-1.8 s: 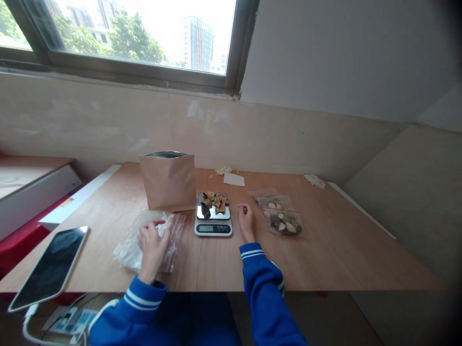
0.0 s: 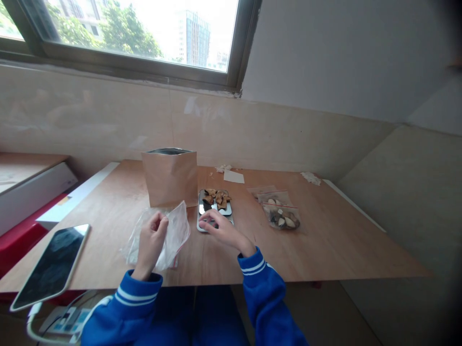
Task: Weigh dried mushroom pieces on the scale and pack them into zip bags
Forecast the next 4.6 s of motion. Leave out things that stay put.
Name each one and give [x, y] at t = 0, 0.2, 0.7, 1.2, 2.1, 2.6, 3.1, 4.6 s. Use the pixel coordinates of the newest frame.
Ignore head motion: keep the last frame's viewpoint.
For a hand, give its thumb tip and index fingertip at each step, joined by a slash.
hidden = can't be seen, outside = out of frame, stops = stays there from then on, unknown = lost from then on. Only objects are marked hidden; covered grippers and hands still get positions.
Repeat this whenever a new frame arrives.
clear zip bag with red seal: [172, 234] [175, 225] [189, 220] [189, 217] [186, 220] [182, 219] [179, 218] [170, 207]
dried mushroom pieces: [216, 200] [216, 200] [213, 200] [210, 200] [192, 215] [190, 216] [188, 215] [181, 213]
left hand: [167, 217]/[163, 229] [170, 209]/[168, 222] [186, 205]/[185, 214] [181, 207]/[180, 218] [178, 211]/[180, 222] [171, 207]/[180, 206] [166, 207]/[173, 200] unknown
right hand: [202, 222]/[201, 222] [218, 199]/[218, 191] [218, 200]/[218, 197] [227, 194]/[226, 194] [201, 189]/[197, 193] [201, 199]/[203, 190] [211, 193]/[209, 195] [181, 212]/[182, 200]

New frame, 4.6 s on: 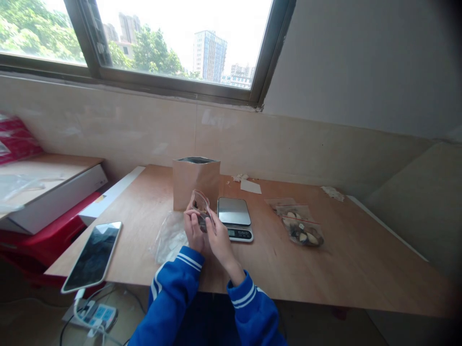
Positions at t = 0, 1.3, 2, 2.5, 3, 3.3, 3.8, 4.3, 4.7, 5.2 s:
clear zip bag with red seal: [201, 212] [221, 230] [228, 232] [230, 237] [226, 238] [227, 239] [231, 243] stops
dried mushroom pieces: [202, 219] [220, 234] [228, 235] [227, 242] [229, 242] [230, 241] [231, 245] stops
right hand: [207, 218]/[206, 207] [237, 219]/[231, 217] [251, 221]/[247, 228] [257, 224]/[252, 226] [248, 230]/[240, 229] [253, 228]/[244, 228] [257, 233]/[249, 235] [254, 235]/[248, 234] [254, 235]/[251, 235] [247, 236]/[243, 235]

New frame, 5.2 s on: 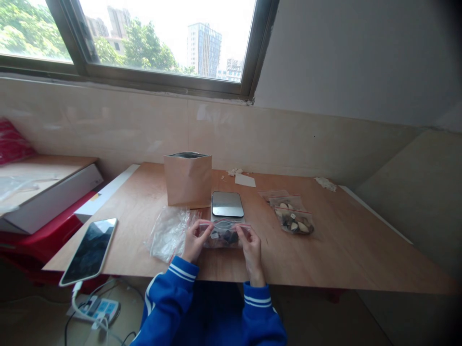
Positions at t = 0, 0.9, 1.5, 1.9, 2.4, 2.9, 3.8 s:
clear zip bag with red seal: [222, 235] [222, 237] [215, 237] [214, 240] [214, 236] [214, 238] [290, 233]
dried mushroom pieces: [225, 236] [224, 238] [216, 241] [216, 242] [217, 238] [218, 242] [295, 237]
left hand: [213, 227]/[212, 225] [214, 227]/[213, 227] [212, 228]/[212, 228] [210, 226]/[211, 224] [204, 222]/[206, 222] [195, 220]/[201, 224] [206, 225]/[212, 234]
right hand: [238, 227]/[235, 226] [233, 228]/[232, 227] [216, 225]/[215, 231] [219, 224]/[216, 230] [222, 222]/[221, 228] [233, 223]/[228, 230] [316, 215]/[308, 226]

